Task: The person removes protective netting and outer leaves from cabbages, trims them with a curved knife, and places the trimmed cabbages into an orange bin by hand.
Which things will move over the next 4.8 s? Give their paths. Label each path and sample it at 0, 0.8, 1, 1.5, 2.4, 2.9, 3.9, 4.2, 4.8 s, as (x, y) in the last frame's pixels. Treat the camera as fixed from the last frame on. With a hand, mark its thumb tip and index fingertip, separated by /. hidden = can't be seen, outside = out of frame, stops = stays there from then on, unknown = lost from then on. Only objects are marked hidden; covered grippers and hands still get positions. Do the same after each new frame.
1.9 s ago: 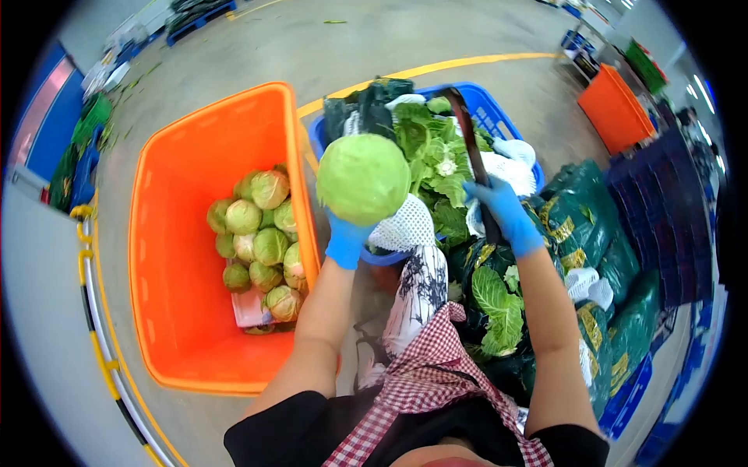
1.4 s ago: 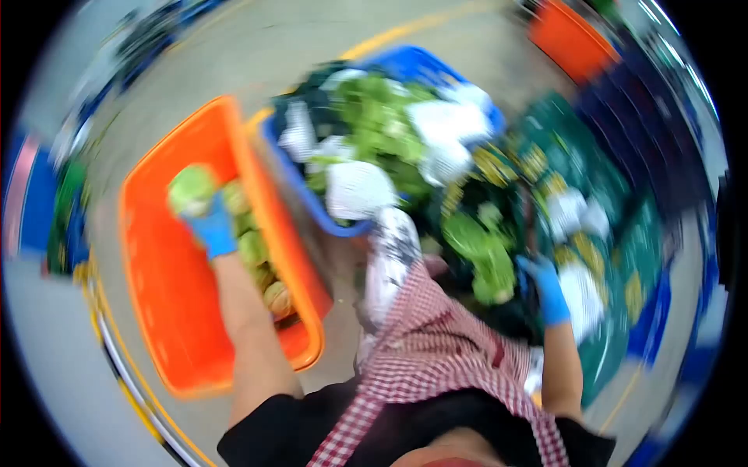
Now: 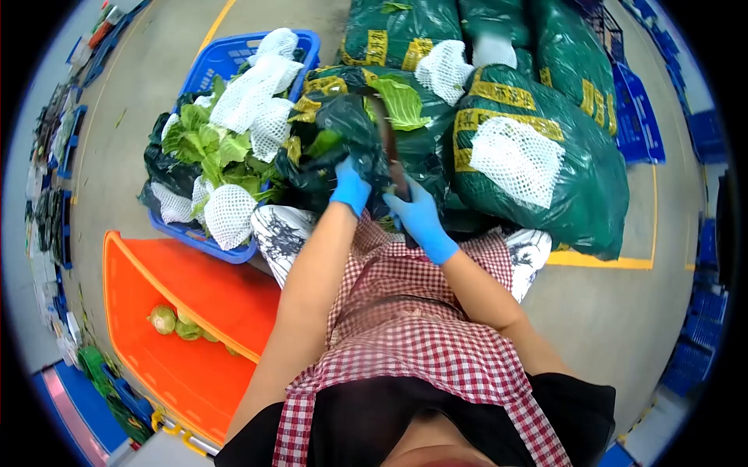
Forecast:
curved knife: (387, 142) (465, 190) (444, 196) (434, 242) (582, 194) (610, 188) (567, 239) (568, 204) (523, 253)
crumpled green bag with leaves: (341, 140) (181, 135) (172, 123) stops
flat white foam net: (518, 159) (518, 159) (518, 159) (518, 159) (514, 153) (376, 104) stops
large green plastic sack: (543, 163) (543, 163) (543, 163) (543, 163) (543, 163) (563, 166) (558, 165) (560, 170) (561, 173)
left hand: (359, 141)/(371, 138) (231, 179)/(227, 180) (322, 220)/(313, 202) (386, 254)/(383, 251) (515, 167)/(508, 149) (489, 137)/(493, 107) (547, 174)/(569, 156) (545, 178)/(549, 160) (526, 180)/(525, 173)
right hand: (388, 196)/(391, 180) (451, 231)/(452, 223) (445, 240)/(449, 237) (436, 260)/(439, 263) (558, 226)/(557, 220) (592, 206)/(588, 209) (547, 274)/(546, 279) (553, 237)/(554, 240) (501, 290)/(500, 293)

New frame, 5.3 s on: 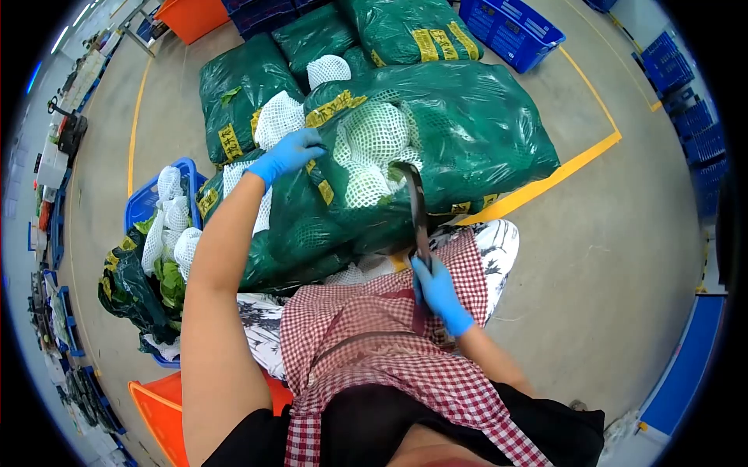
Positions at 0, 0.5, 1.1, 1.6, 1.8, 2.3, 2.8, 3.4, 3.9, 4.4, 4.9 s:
curved knife: (418, 216) (306, 172) (361, 97) (355, 82) (351, 97) (322, 123) (304, 181) (401, 135) (391, 162) (390, 160) (352, 148)
large green plastic sack: (430, 142) (425, 139) (423, 135) (416, 137) (423, 141) (412, 137) (420, 147) (422, 138) stops
pale green cabbage: (369, 189) (369, 189) (369, 189) (369, 189) (369, 189) (369, 189) (369, 189) (359, 195) (369, 201) (354, 203) (362, 198)
white foam net sleeve: (369, 189) (369, 189) (369, 189) (369, 189) (369, 189) (369, 189) (369, 189) (357, 195) (369, 200) (353, 205) (364, 202)
left hand: (321, 154)/(322, 148) (295, 134)/(298, 130) (308, 152)/(313, 147) (250, 188)/(253, 184) (251, 200)/(253, 195) (252, 227)/(251, 227) (256, 258)/(256, 252) (361, 196)/(353, 177) (367, 196)/(343, 188) (321, 251)/(311, 258) (352, 207)/(345, 203)
right hand: (414, 261)/(414, 264) (306, 211)/(309, 216) (355, 123)/(364, 130) (342, 108)/(350, 115) (348, 124)/(356, 132) (326, 151)/(336, 155) (308, 211)/(320, 212) (386, 183)/(393, 178) (385, 216)/(391, 204) (383, 212)/(390, 205) (372, 175)/(382, 169)

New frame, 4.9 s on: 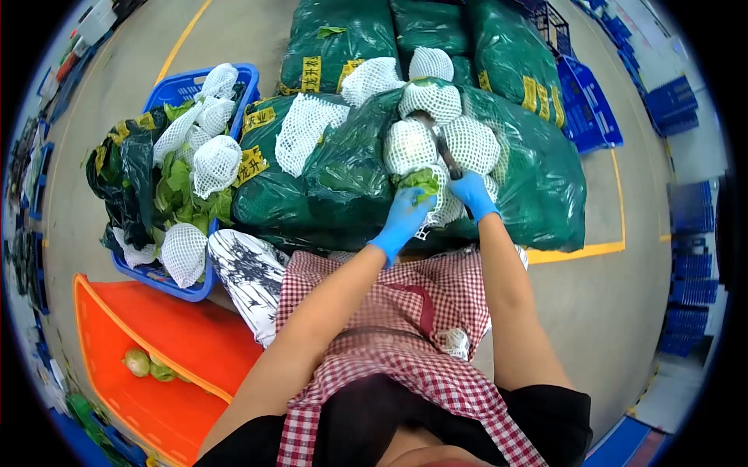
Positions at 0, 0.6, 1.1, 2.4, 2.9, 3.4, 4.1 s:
curved knife: (442, 146) (429, 151) (283, 155) (376, 107) (336, 130) (340, 151) (348, 155)
pale green cabbage: (428, 195) (421, 205) (361, 192) (303, 149) (305, 150) (309, 149) (311, 147)
white foam net sleeve: (437, 201) (431, 209) (366, 186) (354, 151) (351, 166) stops
left hand: (433, 201)/(421, 193) (412, 200)/(385, 210) (350, 204)/(349, 183) (308, 145)/(278, 132) (311, 146)/(283, 134) (317, 146)/(286, 131) (319, 142)/(291, 131)
right hand: (450, 180)/(456, 179) (442, 193)/(442, 181) (328, 208)/(328, 183) (370, 146)/(380, 146) (354, 177)/(361, 154) (351, 182)/(362, 178) (354, 182)/(362, 180)

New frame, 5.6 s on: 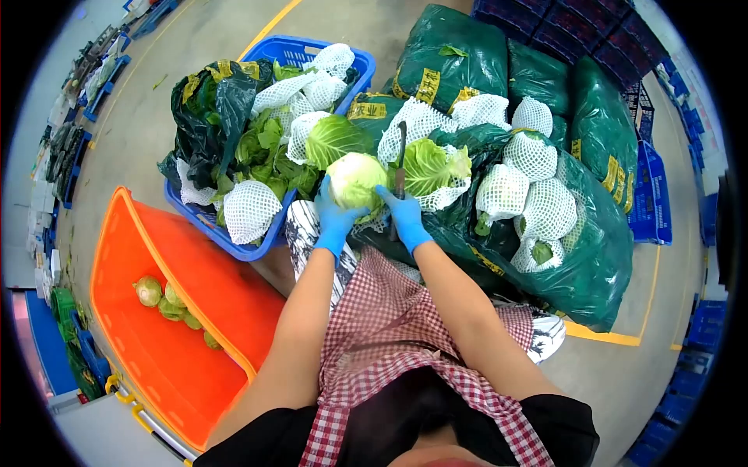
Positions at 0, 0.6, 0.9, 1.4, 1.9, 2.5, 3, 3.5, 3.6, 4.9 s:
curved knife: (401, 161) (382, 178) (398, 135) (129, 181) (123, 233) (161, 119) (157, 188) (171, 124) (121, 180) (222, 123)
pale green cabbage: (356, 183) (343, 195) (300, 195) (168, 240) (164, 252) (162, 260) (163, 255) (174, 249) (167, 249) (179, 261)
light green cabbage leaf: hidden hidden hidden hidden hidden (187, 240) (240, 194) (238, 155) (224, 200) (224, 200)
left hand: (366, 206)/(328, 174) (339, 194)/(325, 180) (256, 224)/(290, 192) (159, 270)/(178, 225) (161, 270)/(171, 240) (154, 290)/(159, 249) (189, 254)/(156, 246) (159, 280)/(168, 246) (157, 271)/(170, 238) (194, 250)/(180, 235)
right hand: (380, 191)/(387, 197) (361, 203)/(369, 195) (350, 214)/(371, 186) (177, 240)/(182, 217) (163, 241)/(163, 231) (176, 152)/(187, 141) (189, 216)/(191, 202) (179, 160)/(193, 141) (151, 219)/(157, 194) (226, 153)/(235, 153)

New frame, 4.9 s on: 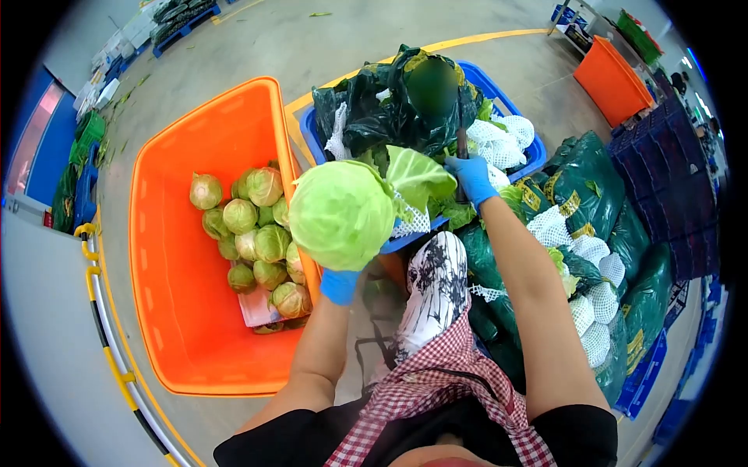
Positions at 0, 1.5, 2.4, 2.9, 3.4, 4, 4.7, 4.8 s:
curved knife: (460, 128) (408, 143) (554, 271) (565, 336) (578, 377) (593, 366) (583, 280) (588, 282)
pale green cabbage: (341, 215) (380, 233) (269, 288) (264, 227) hidden hidden hidden hidden
small leafy cabbage: (580, 313) (580, 313) (580, 313) (580, 313) (577, 319) (572, 306) (549, 287) (550, 285)
white foam net sleeve: (580, 313) (580, 313) (580, 313) (580, 313) (578, 319) (574, 305) (552, 288) (552, 289)
light green cabbage leaf: (418, 175) (412, 158) (398, 190) stops
left hand: (376, 220)/(360, 191) (342, 222)/(373, 202) (241, 284)/(262, 272) (272, 222)/(267, 207) (576, 340)/(595, 317) (588, 284)/(584, 287) (570, 281)/(566, 282) (555, 284)/(556, 272)
right hand: (446, 155)/(451, 161) (412, 194)/(408, 194) (537, 296)/(538, 300) (552, 350)/(549, 351) (556, 385)/(553, 387) (573, 372)/(569, 373) (566, 292)/(566, 284) (568, 296)/(571, 287)

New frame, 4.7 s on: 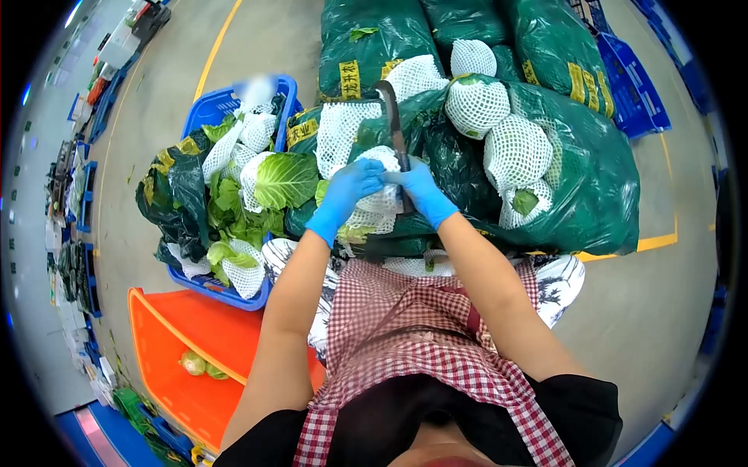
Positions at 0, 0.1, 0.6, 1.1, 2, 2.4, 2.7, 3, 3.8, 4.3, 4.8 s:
curved knife: (396, 134) (407, 126) (410, 139) (427, 150) (424, 143) (399, 140) (387, 137) (410, 123) (349, 158) (328, 172) (337, 171)
small leafy cabbage: (376, 181) (381, 175) (379, 183) (388, 180) (376, 179) (360, 185) (353, 180) (358, 179) (307, 159) (306, 156) (307, 151)
white foam net sleeve: (376, 181) (385, 178) (386, 185) (397, 196) (391, 175) (364, 171) (364, 167) (383, 159) (372, 178) stops
left hand: (368, 164)/(375, 164) (369, 179)/(362, 166) (386, 189)/(384, 150) (377, 190)/(357, 160) (383, 192)/(358, 154) (374, 201)/(335, 182) (369, 183)/(332, 164) (357, 193)/(322, 177) (315, 184)/(291, 144) (322, 172)/(288, 148) (321, 165)/(291, 139)
right hand: (384, 172)/(387, 159) (397, 169)/(398, 152) (402, 197)/(398, 173) (418, 192)/(429, 181) (409, 186)/(423, 177) (382, 186)/(402, 167) (375, 185)/(397, 166) (396, 158)/(414, 149) (360, 204)/(372, 195) (341, 197)/(352, 192) (358, 196)/(362, 192)

